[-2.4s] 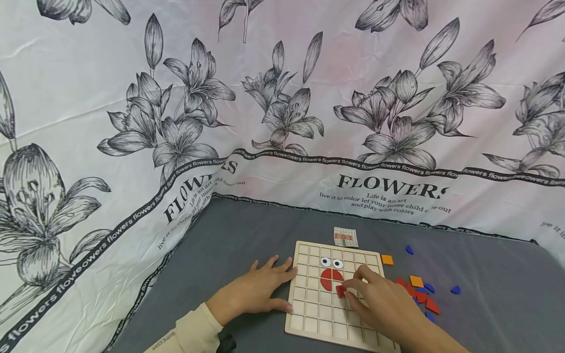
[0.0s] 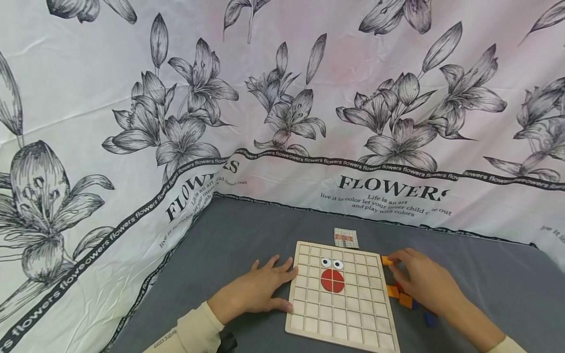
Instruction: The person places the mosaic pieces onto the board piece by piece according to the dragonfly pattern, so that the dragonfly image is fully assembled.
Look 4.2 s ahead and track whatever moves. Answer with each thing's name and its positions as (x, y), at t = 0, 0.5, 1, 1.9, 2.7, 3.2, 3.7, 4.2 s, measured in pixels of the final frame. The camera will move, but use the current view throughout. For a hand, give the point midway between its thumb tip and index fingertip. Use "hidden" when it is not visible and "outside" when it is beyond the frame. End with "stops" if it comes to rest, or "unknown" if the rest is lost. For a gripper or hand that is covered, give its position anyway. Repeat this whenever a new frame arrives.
orange square tile: (387, 261) (387, 260) (385, 252) (384, 255) (337, 261) (313, 272) stops
right hand: (390, 266) (389, 263) (385, 254) (387, 254) (337, 263) (316, 269) (317, 270) (319, 276)

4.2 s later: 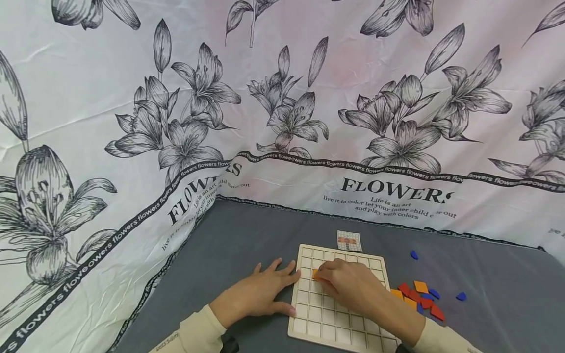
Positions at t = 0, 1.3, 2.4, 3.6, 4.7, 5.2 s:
red quarter-circle tile: (414, 295) hidden (413, 294) (386, 269) (304, 276) (303, 276)
right hand: (322, 279) (353, 277) (411, 295) (388, 275) (311, 275) (308, 276)

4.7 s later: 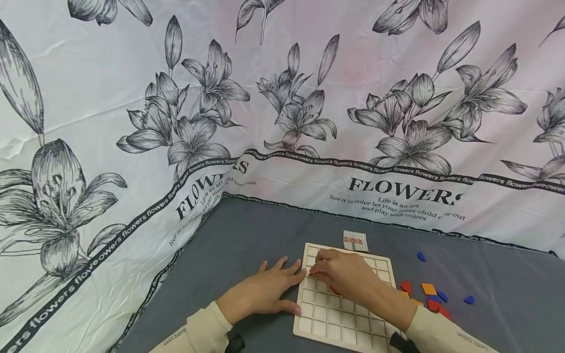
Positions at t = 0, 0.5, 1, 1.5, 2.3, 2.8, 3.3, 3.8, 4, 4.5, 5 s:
orange square tile: (429, 289) (429, 289) (429, 289) (429, 289) (429, 289) (429, 289) (427, 288) (425, 287) (423, 282) (414, 273) (372, 275)
right hand: (317, 274) (314, 275) (315, 274) (323, 276) (373, 275) (426, 283) (430, 290) (430, 294) (427, 287) (413, 273) (375, 277)

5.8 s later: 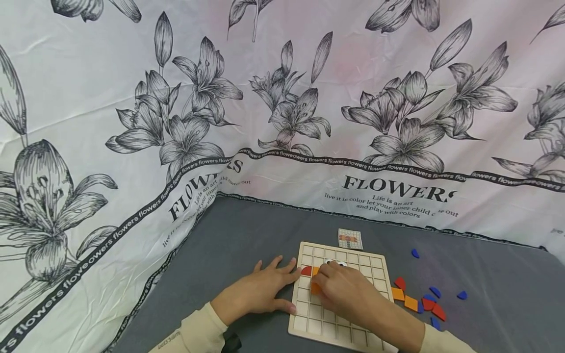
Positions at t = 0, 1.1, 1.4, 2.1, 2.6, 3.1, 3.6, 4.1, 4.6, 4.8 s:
red quarter-circle tile: (401, 283) (401, 283) (401, 283) (400, 285) (398, 280) (395, 270) (399, 273) (351, 280) (308, 284) (305, 284)
right hand: (321, 286) (323, 295) (332, 298) (397, 290) (400, 285) (395, 274) (398, 275) (353, 282) (310, 284) (306, 284)

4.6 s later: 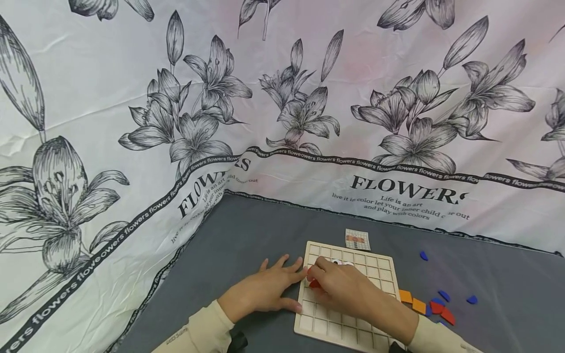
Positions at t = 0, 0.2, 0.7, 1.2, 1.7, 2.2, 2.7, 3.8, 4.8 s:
orange square tile: (406, 296) (406, 296) (406, 296) (406, 296) (406, 296) (405, 295) (404, 295) (403, 292) (400, 284)
right hand: (316, 283) (312, 283) (320, 290) (320, 289) (329, 294) (358, 299) (394, 296) (409, 298) (400, 285)

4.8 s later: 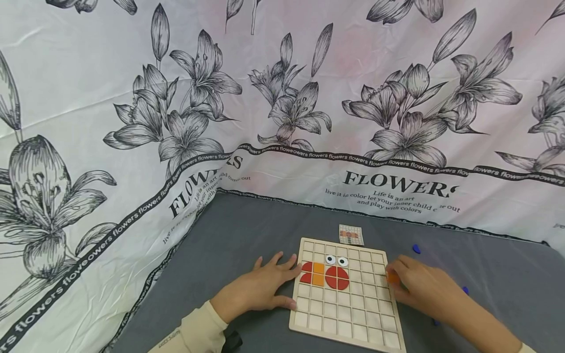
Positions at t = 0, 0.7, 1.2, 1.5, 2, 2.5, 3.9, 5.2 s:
orange square tile: (393, 277) (360, 274) stops
red quarter-circle tile: hidden hidden hidden hidden hidden hidden (440, 300) (386, 287)
right hand: (393, 279) (361, 273) (356, 277) (355, 275) (368, 272) (411, 279) (440, 305) (387, 287)

